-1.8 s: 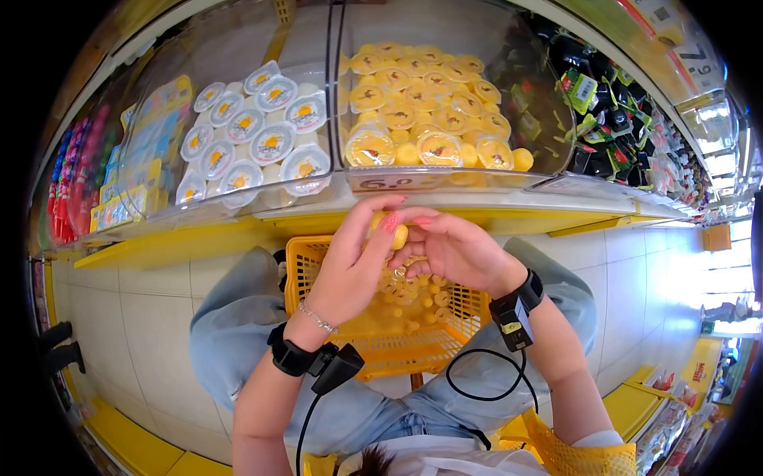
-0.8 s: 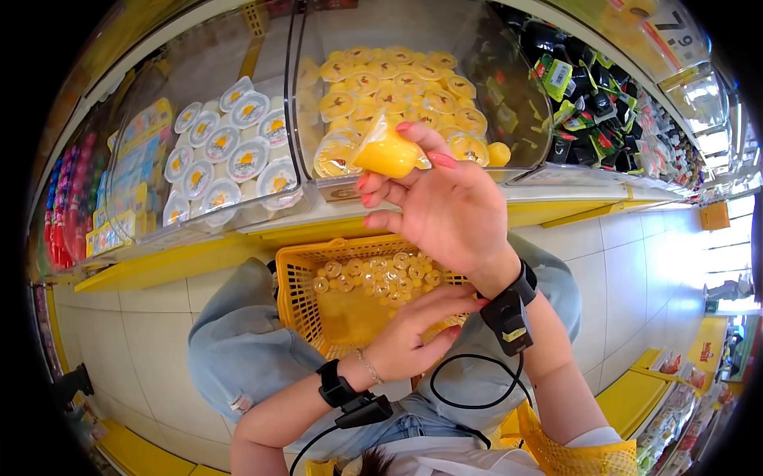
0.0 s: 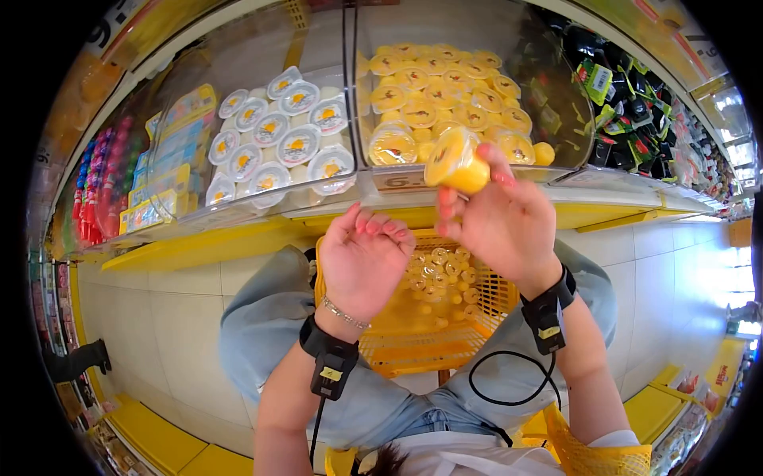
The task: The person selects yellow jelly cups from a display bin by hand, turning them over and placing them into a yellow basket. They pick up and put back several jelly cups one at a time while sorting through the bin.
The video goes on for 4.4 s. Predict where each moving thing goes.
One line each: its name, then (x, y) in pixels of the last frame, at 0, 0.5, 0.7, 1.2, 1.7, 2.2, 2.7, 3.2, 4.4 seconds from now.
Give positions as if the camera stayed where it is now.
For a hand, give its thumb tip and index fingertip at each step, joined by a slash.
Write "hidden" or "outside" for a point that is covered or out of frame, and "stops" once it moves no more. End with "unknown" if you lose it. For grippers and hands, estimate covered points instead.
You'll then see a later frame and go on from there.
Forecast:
yellow jelly cup: (458, 164) (434, 220) (440, 218) (452, 165) (425, 76) (403, 113) (391, 123) stops
left hand: (355, 206)/(357, 230) (431, 226)/(437, 188) (428, 229)/(430, 192) (409, 221)/(411, 198) (401, 224)/(396, 207) (403, 219)/(400, 204) (404, 221)/(402, 206) (403, 217)/(403, 204) (400, 218)/(406, 211)
right hand: (510, 175)/(473, 148) (462, 228)/(456, 209) (455, 240)/(450, 195) (469, 166)/(451, 128) (419, 104)/(413, 79) (420, 122)/(413, 92) (423, 137)/(409, 113) (439, 119)/(418, 94) (446, 265)/(440, 261)

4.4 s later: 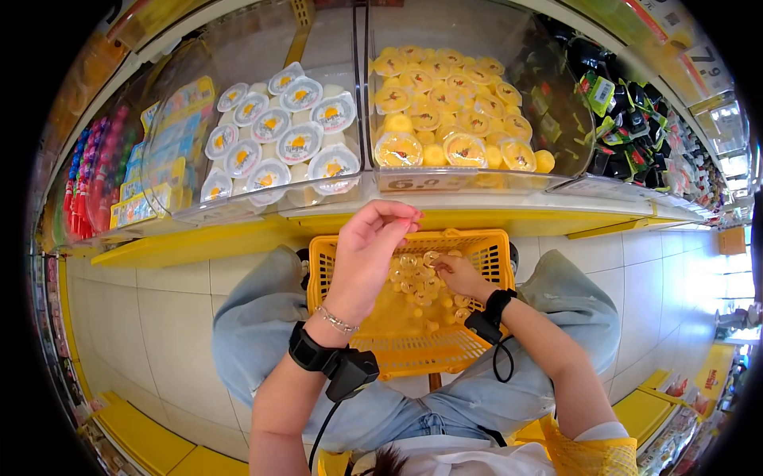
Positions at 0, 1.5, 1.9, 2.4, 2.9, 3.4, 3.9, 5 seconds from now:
yellow jelly cup: hidden hidden hidden (432, 244) (441, 210) (445, 211) (427, 109) (424, 123)
left hand: (404, 221)/(410, 214) (422, 227)/(429, 221) (423, 231)/(433, 225) (416, 229)/(417, 223) (426, 228)/(428, 197) (410, 213)/(420, 203) (404, 211)/(409, 204) (408, 214)/(416, 209)
right hand: (440, 269)/(434, 264) (415, 323)/(417, 314) (413, 270)/(415, 254) (429, 261)/(422, 235) (460, 210)/(437, 203) (474, 187)/(458, 195) (455, 112)/(457, 111) (445, 139)/(448, 132)

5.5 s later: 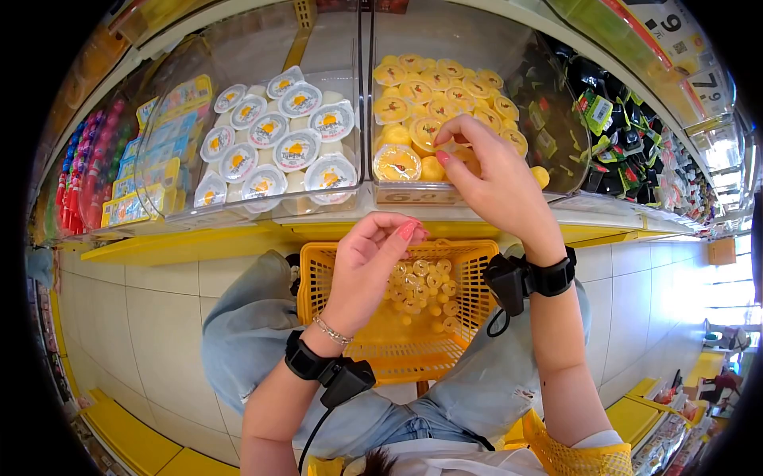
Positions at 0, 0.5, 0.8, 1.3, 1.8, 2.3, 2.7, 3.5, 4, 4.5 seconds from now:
right hand: (446, 157)/(451, 142) (445, 157)/(447, 146) (448, 155)/(443, 122) (448, 154)/(445, 127) (451, 155)/(445, 123) (448, 155)/(430, 139) (450, 155)/(433, 137) (450, 154)/(446, 130) (446, 152)/(451, 122) (448, 154)/(446, 117)

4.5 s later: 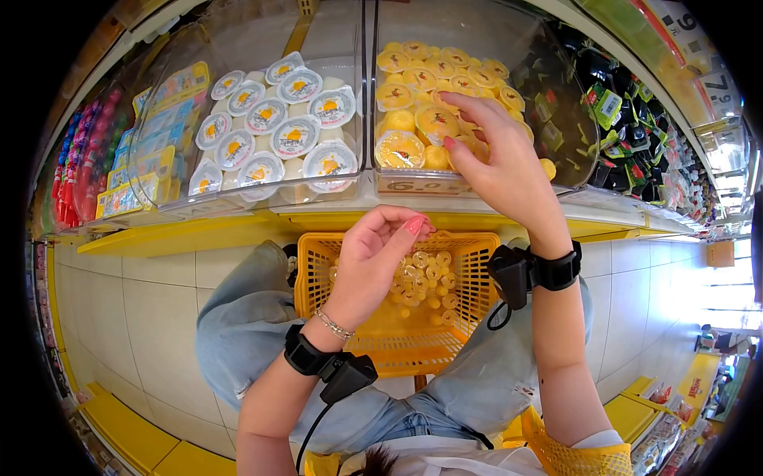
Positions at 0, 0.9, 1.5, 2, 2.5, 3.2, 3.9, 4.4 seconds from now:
yellow jelly cup: hidden hidden hidden hidden hidden hidden (425, 241) (461, 212)
right hand: (454, 142)/(453, 104) (497, 200)/(510, 168) (421, 269)/(406, 268) (413, 293)/(410, 297) (399, 318)/(396, 316) (375, 297)/(360, 287) (450, 259)/(429, 251) (488, 239)/(479, 225)

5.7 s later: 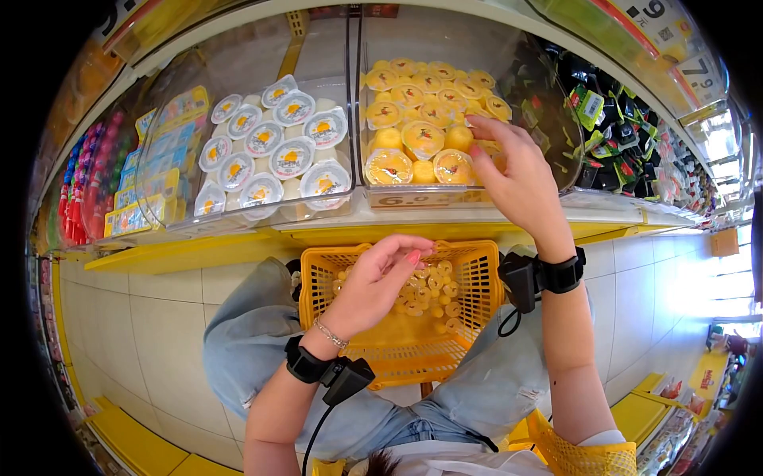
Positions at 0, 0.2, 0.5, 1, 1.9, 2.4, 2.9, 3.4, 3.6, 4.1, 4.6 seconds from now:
right hand: (480, 152)/(478, 123) (481, 159)/(473, 129) (481, 161)/(470, 135) (481, 160)/(472, 131) (487, 234)/(462, 216) (450, 266)/(431, 248) (420, 295)/(412, 290) (433, 310)/(435, 308) (432, 314)/(432, 310) (429, 323)/(427, 320) (405, 328)/(401, 325)

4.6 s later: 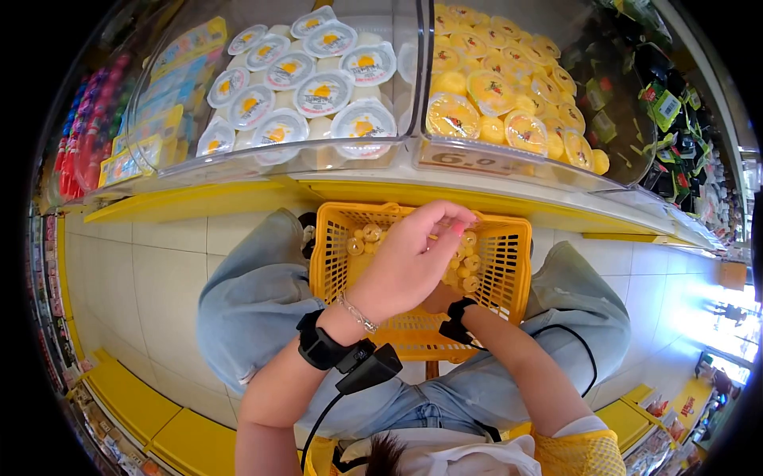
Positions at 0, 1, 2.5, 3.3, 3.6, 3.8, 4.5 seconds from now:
yellow jelly cup: hidden hidden (495, 208) (574, 158) (588, 112) (564, 96) (551, 104)
left hand: (461, 233)/(471, 223) (452, 217)/(464, 207) (460, 220)/(464, 207) (471, 228)/(477, 216) stops
right hand: (419, 298)/(414, 295) (471, 257)/(440, 239) (505, 216)/(490, 184) (589, 171)/(567, 128) (598, 124)/(586, 89) (574, 103)/(572, 80) (561, 106)/(563, 94)

